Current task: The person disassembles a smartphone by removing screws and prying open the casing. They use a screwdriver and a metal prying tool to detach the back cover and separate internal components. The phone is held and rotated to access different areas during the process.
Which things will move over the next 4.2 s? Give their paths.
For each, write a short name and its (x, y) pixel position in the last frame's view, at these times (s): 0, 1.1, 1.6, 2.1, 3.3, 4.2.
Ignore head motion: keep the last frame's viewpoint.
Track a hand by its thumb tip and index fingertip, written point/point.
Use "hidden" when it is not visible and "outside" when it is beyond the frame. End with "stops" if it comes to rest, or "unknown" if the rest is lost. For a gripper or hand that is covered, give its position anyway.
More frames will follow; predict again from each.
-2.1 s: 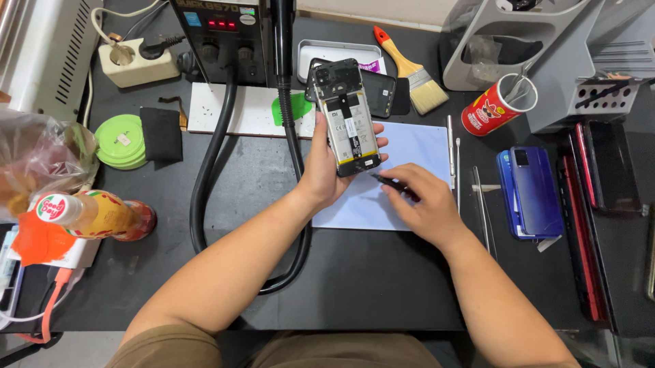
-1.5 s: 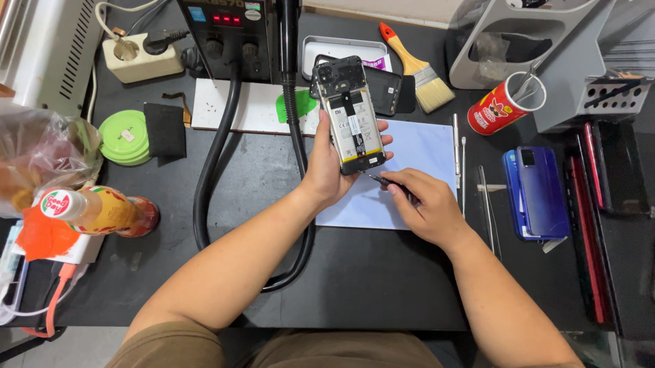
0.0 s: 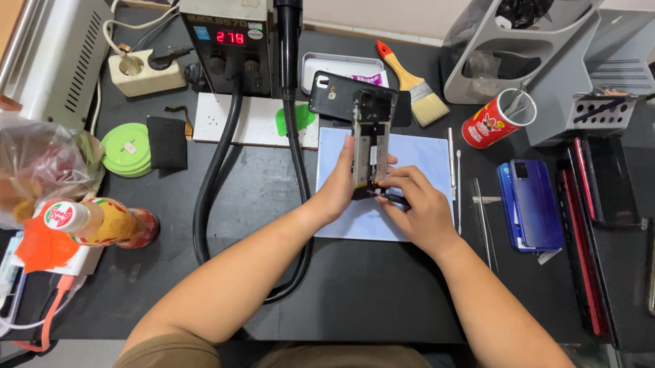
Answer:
opened smartphone with exposed battery: (372, 143) (341, 134) stops
small black screwdriver: (395, 199) (410, 197) (408, 199) (404, 197) (423, 182) (429, 178)
small black phone speaker module: (369, 191) (391, 195) (390, 196) (390, 193) (399, 175) (399, 179)
left hand: (345, 136)/(389, 149) (319, 129)/(362, 135) stops
right hand: (379, 199)/(385, 182) (402, 203)/(395, 186) (400, 205)/(393, 191) (395, 203)/(393, 190) (406, 182)/(407, 181) (409, 184)/(411, 171)

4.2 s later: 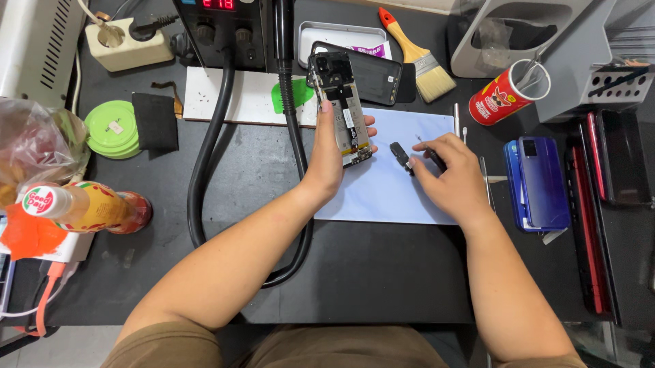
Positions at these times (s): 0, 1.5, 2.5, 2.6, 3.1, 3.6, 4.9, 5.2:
opened smartphone with exposed battery: (342, 109) (344, 111) (343, 112) (344, 110) (343, 112) (344, 113) (375, 140) (388, 165)
small black screwdriver: (434, 156) (415, 161) (453, 150) (444, 159) (421, 177) (411, 172) (447, 162) (454, 182)
small black phone speaker module: (402, 157) (406, 158) (406, 176) (406, 176) (402, 172) (401, 168) (423, 153) (431, 157)
left hand: (322, 102)/(359, 106) (327, 104)/(358, 108) (326, 104)/(357, 108) (327, 105)/(357, 108) (326, 105)/(356, 107) (325, 107)/(356, 110) (381, 141)/(368, 128) (386, 157)/(377, 151)
right hand: (412, 163)/(415, 149) (411, 167)/(409, 156) (435, 153)/(438, 143) (426, 159)/(430, 150) (405, 182)/(407, 173) (405, 176)/(410, 170) (433, 163)/(437, 156) (446, 160)/(448, 161)

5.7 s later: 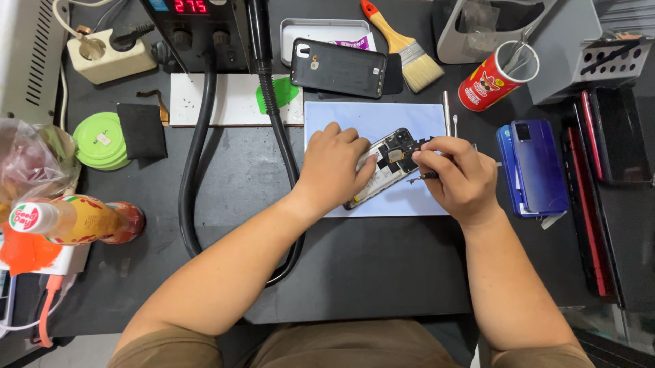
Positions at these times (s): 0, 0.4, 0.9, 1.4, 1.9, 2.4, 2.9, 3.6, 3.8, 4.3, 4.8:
opened smartphone with exposed battery: (379, 170) (379, 176) (379, 176) (379, 176) (379, 176) (379, 176) (385, 170) (378, 171) (367, 152) (352, 129) (346, 137)
small black screwdriver: (431, 176) (426, 172) (416, 151) (426, 153) (431, 150) (441, 157) (450, 145) (449, 133) (450, 127) (426, 135) (418, 140)
small black phone speaker module: (407, 152) (401, 152) (393, 137) (399, 131) (394, 128) (405, 145) (417, 127) (420, 110) (423, 109) (399, 130) (392, 136)
left hand: (372, 158)/(364, 153) (397, 169)/(398, 145) (386, 153)/(388, 132) (381, 144)/(387, 127) (372, 137)/(381, 119) (379, 146)/(394, 132) (393, 188)/(382, 127) (376, 197)/(367, 147) (378, 174)/(355, 125) (368, 142)/(337, 104) (372, 144)/(350, 111)
right hand: (423, 158)/(421, 153) (416, 160)/(416, 153) (410, 156)/(414, 145) (417, 154)/(417, 143) (422, 148)/(422, 136) (416, 148)/(429, 134) (434, 134)/(437, 127) (433, 121)/(437, 115) (436, 118)/(442, 112) (414, 135)/(417, 127) (405, 142)/(410, 132)

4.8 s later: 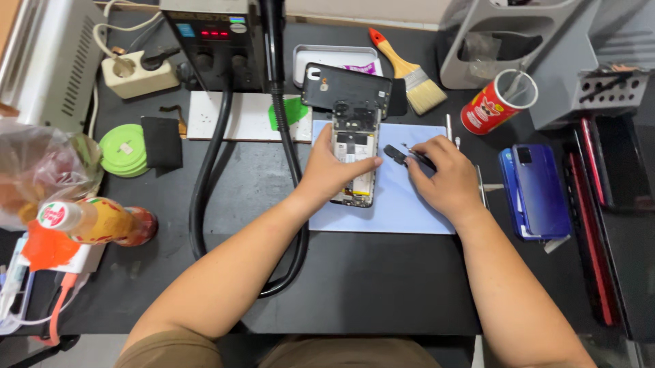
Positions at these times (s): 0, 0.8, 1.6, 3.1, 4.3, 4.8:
opened smartphone with exposed battery: (354, 155) (356, 152) (359, 167) (359, 180) stops
small black screwdriver: (423, 159) (428, 150) (427, 150) (432, 144) (431, 147) (420, 153)
left hand: (378, 162)/(358, 131) (355, 137)/(355, 120) (345, 135)/(382, 135) (366, 152)/(374, 130) (371, 188)/(377, 128) (369, 189)/(370, 125)
right hand: (410, 162)/(415, 152) (419, 151)/(423, 131) (418, 153)/(427, 142) (426, 152)/(434, 145) (429, 154)/(433, 143) (422, 158)/(424, 147)

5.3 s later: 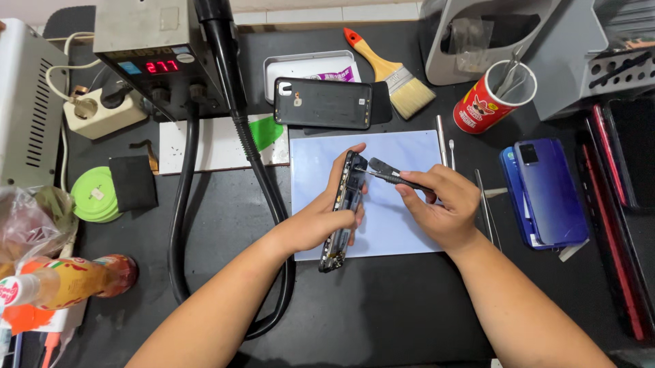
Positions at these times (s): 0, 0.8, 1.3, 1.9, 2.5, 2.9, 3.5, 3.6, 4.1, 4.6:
opened smartphone with exposed battery: (344, 211) (344, 211) (343, 213) (325, 197) (329, 202) (338, 207) (338, 208) (338, 206) (341, 213) (343, 211)
left hand: (355, 223)/(360, 144) (366, 225)/(368, 149) (367, 226)/(369, 148) (329, 203)/(342, 129) (316, 207)/(370, 177) (335, 214)/(370, 165) (354, 208)/(363, 164) (354, 207)/(360, 165) (363, 217)/(357, 166) (363, 217)/(356, 168)
right hand: (396, 186)/(405, 175) (397, 192)/(407, 183) (396, 191)/(406, 180) (410, 189)/(425, 186) (406, 194)/(422, 185) (402, 189)/(419, 184) (399, 188)/(412, 182) (395, 192)/(408, 185) (396, 184)/(404, 181) (391, 193)/(402, 186)

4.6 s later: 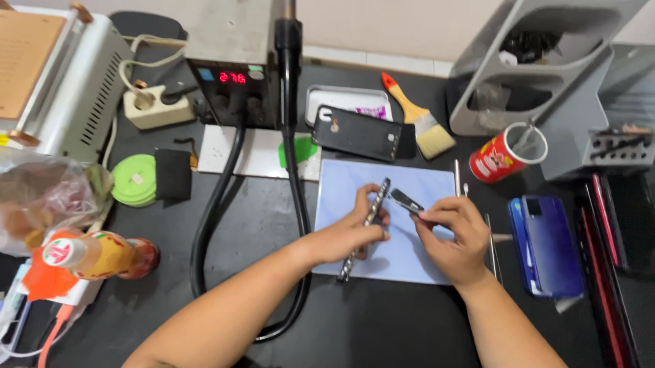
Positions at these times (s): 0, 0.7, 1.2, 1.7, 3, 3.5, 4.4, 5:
opened smartphone with exposed battery: (364, 229) (366, 231) (364, 229) (364, 228) (360, 226) (359, 223) (369, 216) (372, 226)
small black screwdriver: (420, 214) (430, 216) (424, 215) (424, 215) (424, 212) (427, 212) (439, 217) (427, 215)
left hand: (385, 237)/(380, 192) (388, 237)/(383, 194) (390, 226)/(380, 192) (390, 226)/(379, 192) (381, 225)/(379, 190) (373, 217)/(383, 190) (360, 198)/(363, 164) (381, 203)/(380, 192)
right hand: (414, 217)/(426, 211) (416, 215)/(429, 204) (410, 221)/(424, 207) (414, 218)/(424, 207) (416, 218)/(427, 205) (421, 213)/(429, 208) (427, 208)/(433, 199) (421, 212)/(422, 206)

